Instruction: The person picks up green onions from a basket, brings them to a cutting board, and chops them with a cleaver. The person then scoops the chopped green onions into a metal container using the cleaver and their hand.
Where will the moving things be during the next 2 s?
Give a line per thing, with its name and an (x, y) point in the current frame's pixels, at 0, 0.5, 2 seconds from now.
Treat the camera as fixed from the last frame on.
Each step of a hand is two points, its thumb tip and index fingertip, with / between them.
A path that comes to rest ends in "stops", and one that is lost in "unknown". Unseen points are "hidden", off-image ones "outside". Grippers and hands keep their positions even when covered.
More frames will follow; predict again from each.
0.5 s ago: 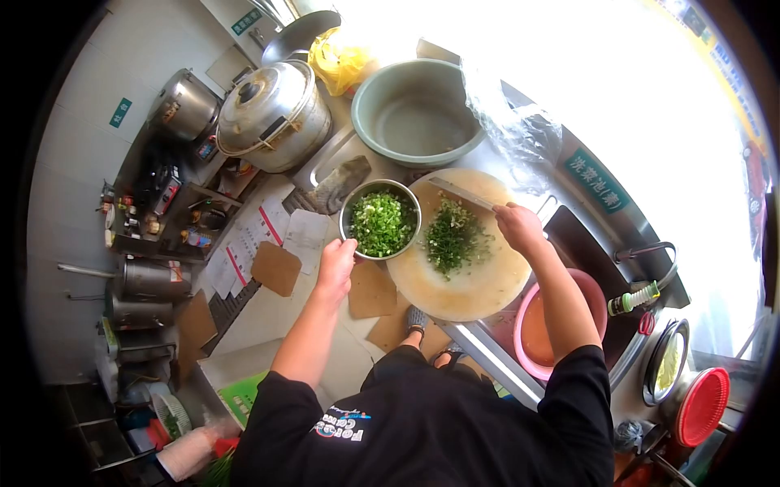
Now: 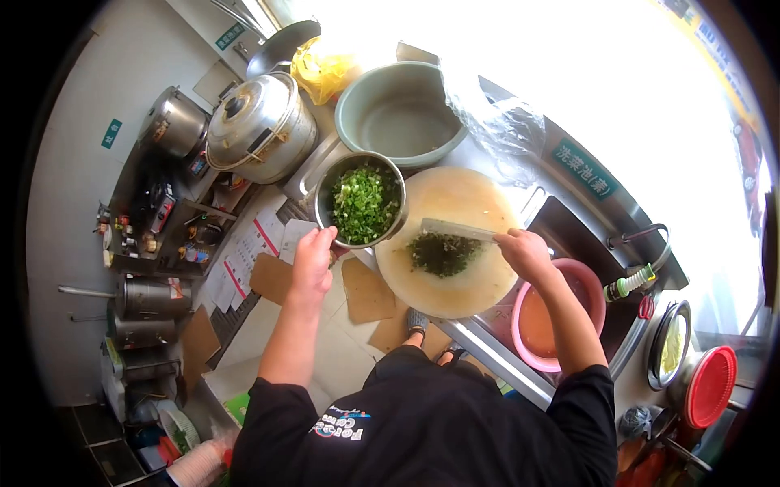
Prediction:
metal container of chopped green onions: (361, 201) (470, 167) (486, 188)
steel cleaver: (462, 230) (472, 252) (462, 285)
left hand: (332, 227)/(339, 228) (437, 183)/(443, 186) (467, 264)/(463, 244)
right hand: (505, 246)/(499, 243) (504, 286)/(503, 282) (456, 315)/(452, 322)

